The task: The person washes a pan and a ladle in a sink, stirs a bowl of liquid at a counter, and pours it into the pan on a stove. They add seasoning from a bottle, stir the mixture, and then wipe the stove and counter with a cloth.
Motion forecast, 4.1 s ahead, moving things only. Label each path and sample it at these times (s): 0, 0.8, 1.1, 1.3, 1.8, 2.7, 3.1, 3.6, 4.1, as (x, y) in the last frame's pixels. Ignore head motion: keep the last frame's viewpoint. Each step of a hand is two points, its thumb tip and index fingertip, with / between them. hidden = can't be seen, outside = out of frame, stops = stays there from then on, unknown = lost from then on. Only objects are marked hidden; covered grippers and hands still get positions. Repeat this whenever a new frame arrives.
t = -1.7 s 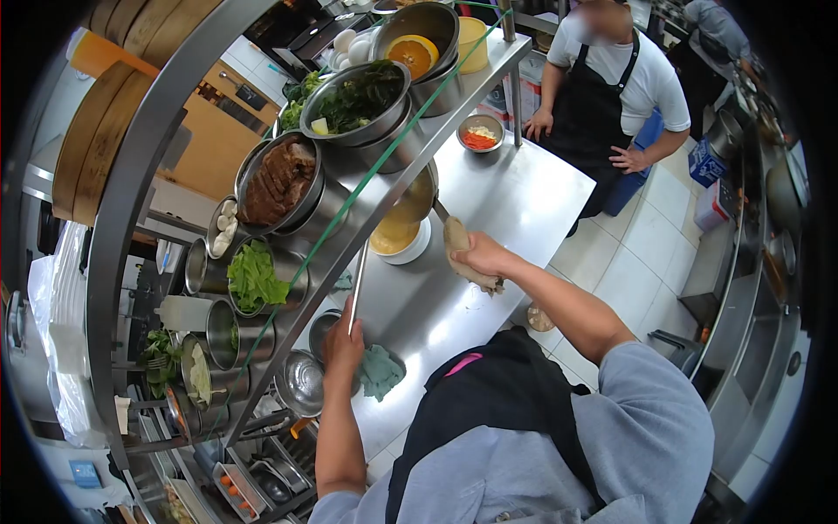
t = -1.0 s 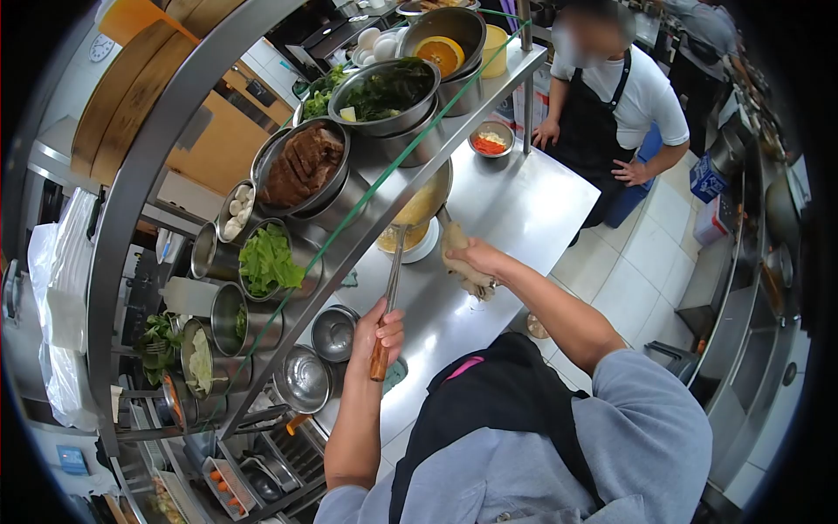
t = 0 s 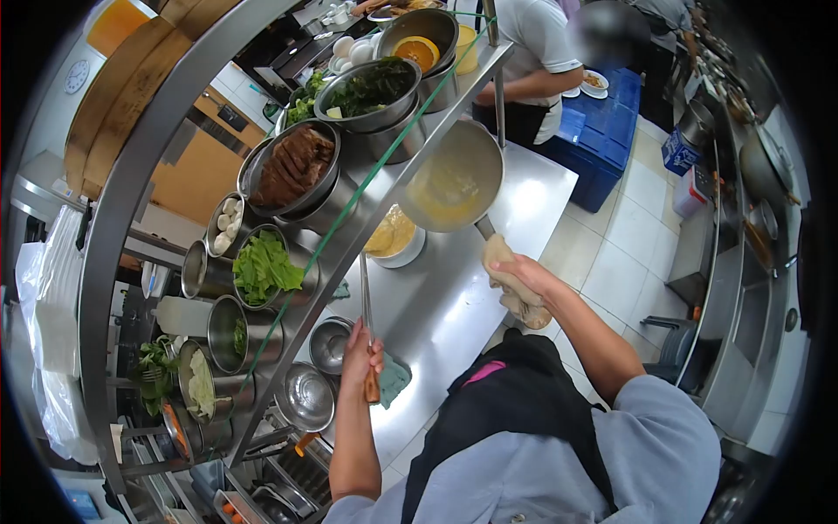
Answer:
metal frying pan: (452, 177) (576, 244) (669, 246) (717, 262) (745, 305) (734, 300) stops
steel ladle with wooden handle: (365, 295) (538, 284) (665, 256) (716, 274) (755, 276) (743, 274) (743, 296) (762, 299) (763, 287)
beige cloth: (513, 284) (613, 350) (666, 355) (693, 353) (715, 350) (708, 427) (666, 460) stops
left hand: (365, 325)/(368, 314) (529, 342)/(519, 324) (650, 291)/(650, 269) (702, 286)/(700, 273) (750, 265)/(747, 267) (740, 275)/(739, 274) (744, 302)/(740, 305) (776, 272)/(780, 270) (765, 263)/(767, 266)
right hand: (492, 261)/(489, 267) (636, 329)/(627, 330) (700, 334)/(690, 334) (727, 332)/(719, 331) (746, 321)/(740, 320) (732, 417)/(730, 421) (749, 377)/(737, 377) (763, 311)/(758, 305) (768, 288)/(765, 285)

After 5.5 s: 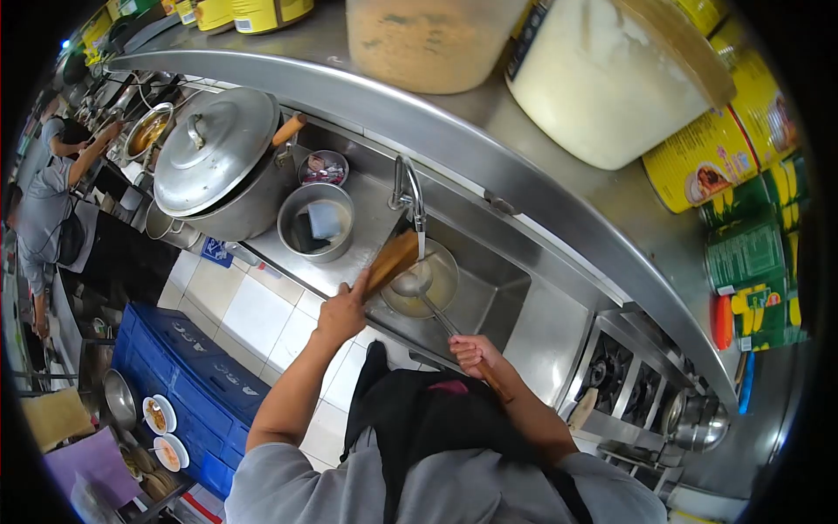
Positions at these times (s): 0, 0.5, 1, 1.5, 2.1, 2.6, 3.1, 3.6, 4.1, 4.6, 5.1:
steel ladle with wooden handle: (448, 325) (459, 333) (465, 329) (462, 304) (459, 322) (476, 315) (460, 307) (470, 311) (483, 319) (498, 295) (505, 300)
bamboo wok brush: (386, 266) (420, 290) (435, 300) (442, 300) (401, 271) (395, 282) (397, 271) (415, 269) (411, 265) (422, 268) (391, 269)
left hand: (363, 303)/(363, 268) (401, 304)/(410, 284) (411, 309)/(417, 293) (429, 323)/(424, 302) (399, 296)/(393, 268) (384, 306)/(385, 281) (395, 306)/(389, 279) (397, 295)/(393, 278) (398, 279)/(399, 266) (406, 297)/(405, 273) (384, 303)/(385, 276)
right hand: (457, 330)/(458, 338) (463, 337)/(467, 346) (458, 339)/(467, 342) (456, 313)/(468, 318) (454, 333)/(463, 335) (483, 346)/(490, 341) (478, 332)/(483, 322) (490, 342)/(491, 334) (508, 338)/(509, 326) (515, 325)/(519, 312) (515, 333)/(519, 324)

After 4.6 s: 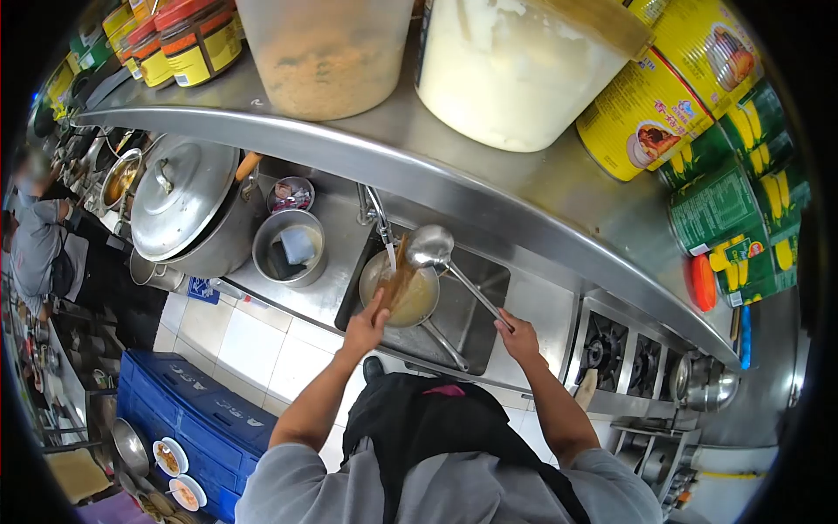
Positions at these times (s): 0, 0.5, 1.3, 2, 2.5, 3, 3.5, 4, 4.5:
steel ladle with wooden handle: (477, 293) (484, 297) (466, 321) (454, 314) (449, 320) (438, 333) (454, 341) (531, 350) (628, 375)
bamboo wok brush: (397, 278) (367, 284) (382, 299) (372, 261) (365, 271) (379, 285) (376, 298) (385, 304) (403, 334)
left hand: (385, 308)/(381, 286) (364, 318)/(361, 291) (372, 316)/(371, 293) (362, 300)/(369, 277) (360, 310)/(361, 288) (370, 308)/(382, 292) (369, 323)/(374, 308) (388, 334)/(386, 311) (395, 358)/(390, 334)
right hand: (497, 320)/(500, 306) (499, 328)/(503, 318) (488, 352)/(492, 340) (480, 329)/(479, 315) (460, 333)/(456, 339) (451, 337)/(452, 348) (444, 353)/(452, 349) (518, 371)/(519, 358) (602, 394)/(606, 393)

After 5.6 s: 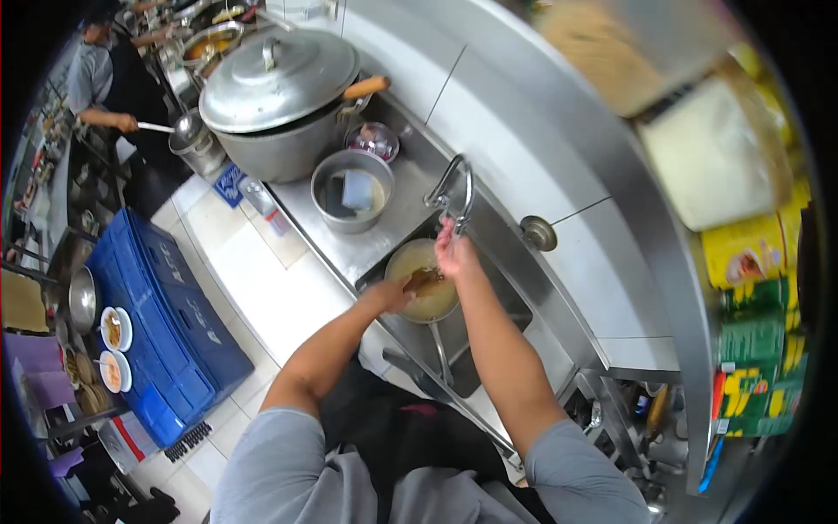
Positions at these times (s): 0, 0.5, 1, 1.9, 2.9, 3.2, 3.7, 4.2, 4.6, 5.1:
bamboo wok brush: (419, 282) (399, 288) (402, 281) (420, 276) (439, 300) (441, 310) (419, 282) (447, 314) (443, 318) (440, 293)
left hand: (414, 294)/(408, 273) (396, 306)/(393, 303) (394, 303)/(396, 298) (417, 290)/(416, 288) (428, 307)/(423, 303) (426, 317)/(424, 310) (425, 301)/(419, 298) (435, 320)/(429, 316) (429, 317)/(425, 315) (429, 307)/(427, 304)
right hand: (453, 217)/(447, 221) (436, 345)/(443, 348) (448, 343)/(447, 365) (457, 342)/(461, 369) (453, 341)/(462, 370) (454, 341)/(466, 371) (456, 340)/(468, 371) (449, 346)/(463, 375) (448, 345)/(458, 376) (447, 345)/(455, 375)

